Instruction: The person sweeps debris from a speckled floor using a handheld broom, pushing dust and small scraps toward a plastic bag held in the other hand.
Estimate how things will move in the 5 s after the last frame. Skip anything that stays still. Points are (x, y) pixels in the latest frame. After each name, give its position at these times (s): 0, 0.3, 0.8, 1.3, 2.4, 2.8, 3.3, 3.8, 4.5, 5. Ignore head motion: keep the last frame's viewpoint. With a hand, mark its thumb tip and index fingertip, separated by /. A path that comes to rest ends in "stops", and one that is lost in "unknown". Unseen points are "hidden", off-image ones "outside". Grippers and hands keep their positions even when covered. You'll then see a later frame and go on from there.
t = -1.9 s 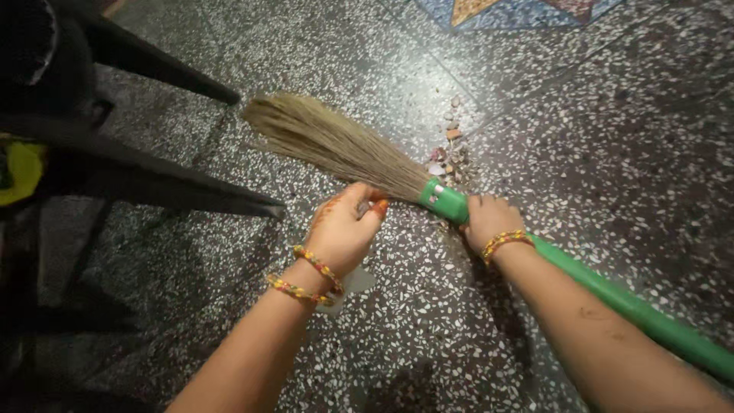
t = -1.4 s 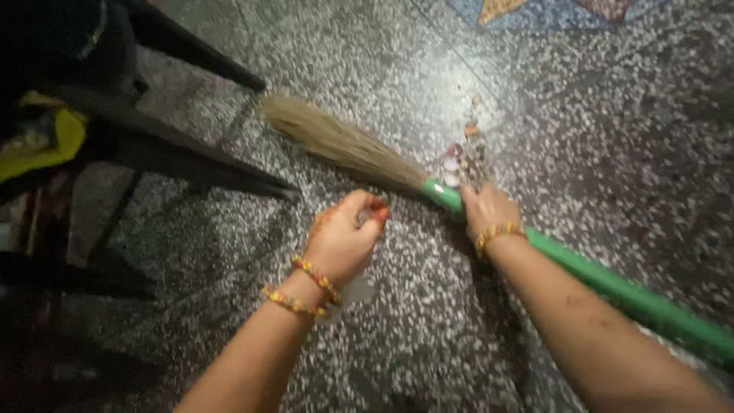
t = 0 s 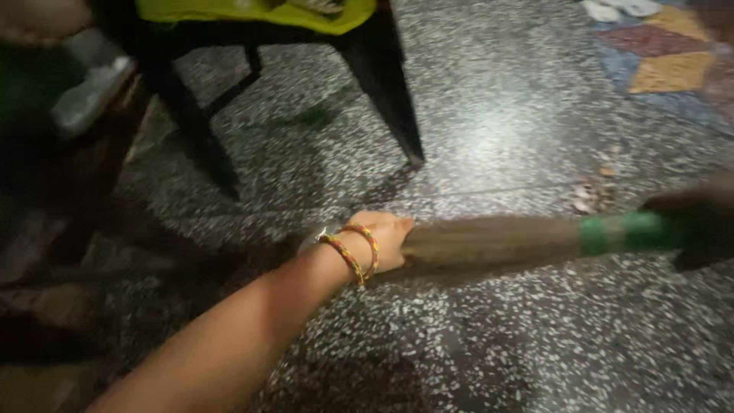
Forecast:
grass broom with green handle: (599, 234) (488, 271) (483, 279) (512, 262) (452, 293) (465, 284) (359, 206) (240, 216) (426, 253) (439, 215)
small clear plastic bag: (310, 242) (303, 298) (288, 291) (301, 283) (322, 285) (301, 284) (293, 264) (290, 245) (291, 249) (298, 247)
left hand: (401, 256)/(407, 228) (342, 272)/(337, 259) (342, 248)/(336, 237) (358, 231)/(353, 224) (380, 233)/(373, 227) (352, 228)/(345, 226) (335, 201)/(334, 201) (324, 175)/(325, 171) (327, 183)/(327, 181) (339, 184)/(335, 182)
right hand: (570, 277)/(574, 274) (520, 292)/(525, 284) (508, 299)/(515, 292) (532, 289)/(545, 279) (493, 303)/(478, 291) (533, 311)/(515, 291) (415, 209)/(415, 206) (325, 251)/(330, 246) (480, 283)/(482, 281) (473, 269)/(479, 262)

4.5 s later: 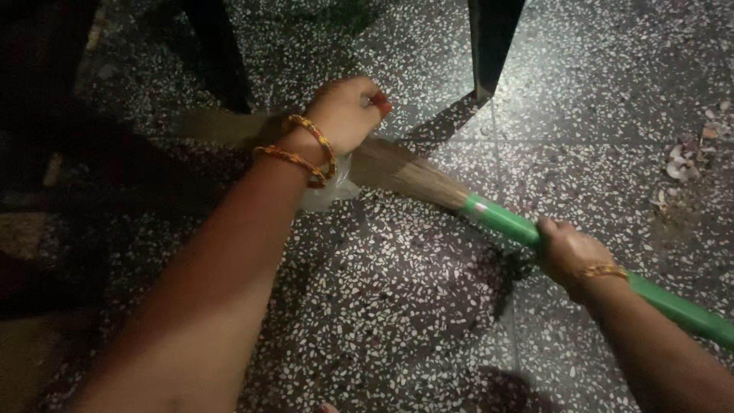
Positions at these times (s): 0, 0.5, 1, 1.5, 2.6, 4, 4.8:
grass broom with green handle: (477, 208) (505, 165) (501, 196) (579, 263) outside outside outside
small clear plastic bag: (329, 193) (338, 191) (375, 198) (423, 211) (508, 229) (575, 233) (704, 225)
pile of dust and scraps: (686, 166) (686, 166) (686, 166) (686, 166) (701, 152) outside outside
left hand: (384, 110)/(380, 107) (400, 114)/(390, 109) (451, 124)/(444, 120) (507, 147)/(497, 139) (601, 179)/(586, 171) (672, 186)/(649, 180) outside
right hand: (542, 249)/(541, 245) (539, 234)/(545, 225) (537, 248)/(552, 247) (659, 292)/(648, 315) outside outside outside

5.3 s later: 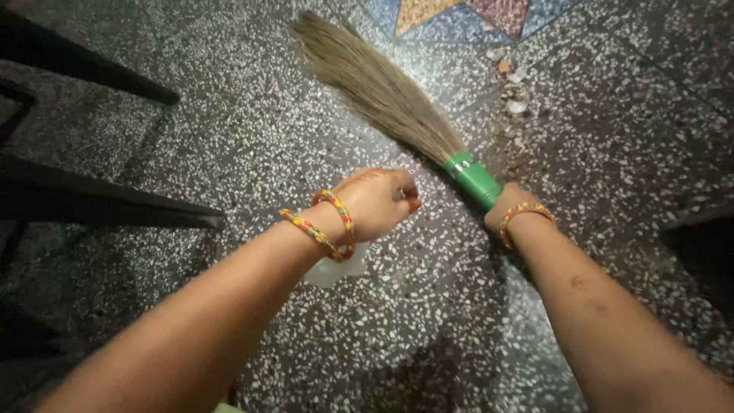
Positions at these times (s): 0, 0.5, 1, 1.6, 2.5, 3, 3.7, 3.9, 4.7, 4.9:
grass broom with green handle: (462, 168) (509, 168) (569, 313) (668, 262) (465, 204) (409, 178) (471, 206) (475, 135) (425, 166) (430, 125)
small clear plastic bag: (337, 268) (288, 224) (359, 178) (320, 174) (306, 168) (294, 159) (308, 163) (317, 182) (232, 178) (239, 172)
pile of dust and scraps: (513, 94) (513, 94) (513, 94) (514, 83) (536, 74) stops
left hand: (418, 203)/(413, 198) (385, 182)/(381, 174) (435, 143)/(434, 136) (378, 128)/(380, 126) (362, 115)/(364, 115) (335, 91)/(337, 87) (341, 94)/(349, 88) (368, 137)/(379, 139) (309, 211)/(321, 191) (316, 195)/(322, 177)
right hand: (497, 216)/(511, 199) (543, 225)/(554, 210) (666, 391)/(665, 366) outside (503, 259)/(513, 243) (452, 242)/(462, 224) (487, 265)/(507, 255) (465, 212)/(500, 200) (382, 161)/(373, 183) (382, 137)/(378, 165)

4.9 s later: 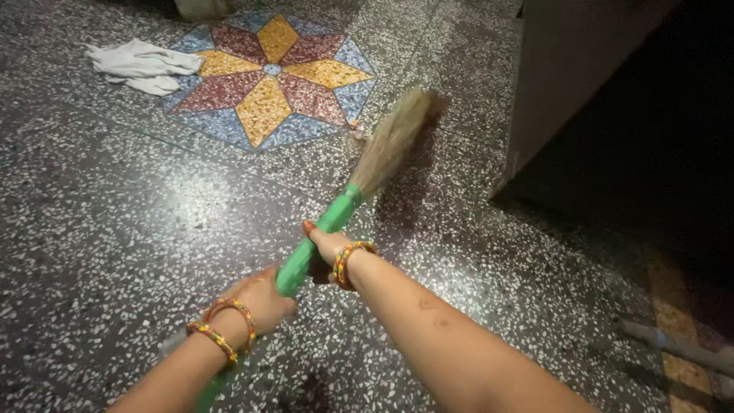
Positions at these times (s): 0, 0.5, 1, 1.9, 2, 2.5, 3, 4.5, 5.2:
grass broom with green handle: (349, 200) (392, 268) (380, 312) (499, 284) (500, 280) (497, 245) (483, 241) (357, 188) (392, 166)
small clear plastic bag: (174, 343) (189, 371) (249, 327) (345, 256) (334, 264) (340, 281) (323, 279) (155, 210) (209, 168)
left hand: (288, 308)/(274, 290) (301, 368)/(294, 340) (260, 411)/(263, 392) (436, 306)/(413, 284) (425, 311)/(399, 296) (425, 304)/(405, 286) (408, 291)/(391, 279) (266, 229)/(247, 224) (310, 189)/(289, 181)
right hand: (306, 227)/(307, 254) (380, 252)/(379, 271) (378, 300)/(384, 311) (502, 266)/(490, 275) (488, 265)/(484, 280) (453, 240)/(472, 248) (424, 255)/(414, 268) (313, 234)/(316, 245) (341, 170)/(334, 176)

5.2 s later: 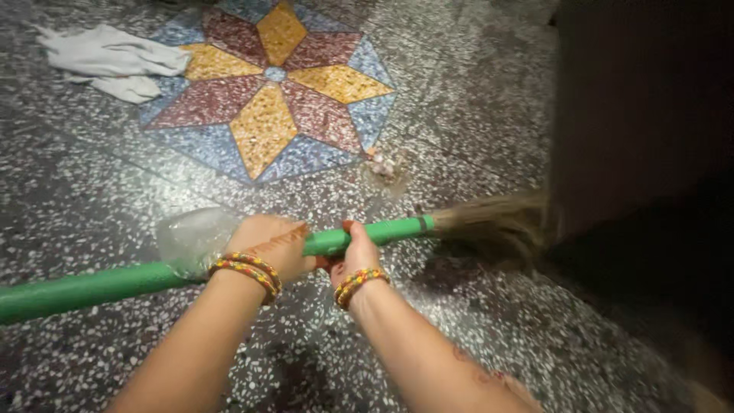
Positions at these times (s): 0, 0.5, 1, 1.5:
grass broom with green handle: (420, 226) (456, 203) (480, 160) (401, 119)
small clear plastic bag: (195, 237) (166, 258) (199, 251) (207, 266)
left hand: (322, 263)/(296, 247) (293, 233)/(270, 229) (302, 214)/(291, 219) (299, 224)/(293, 229)
right hand: (355, 217)/(346, 221) (398, 197)/(385, 201) (431, 169)/(425, 178) (389, 168)/(391, 170)

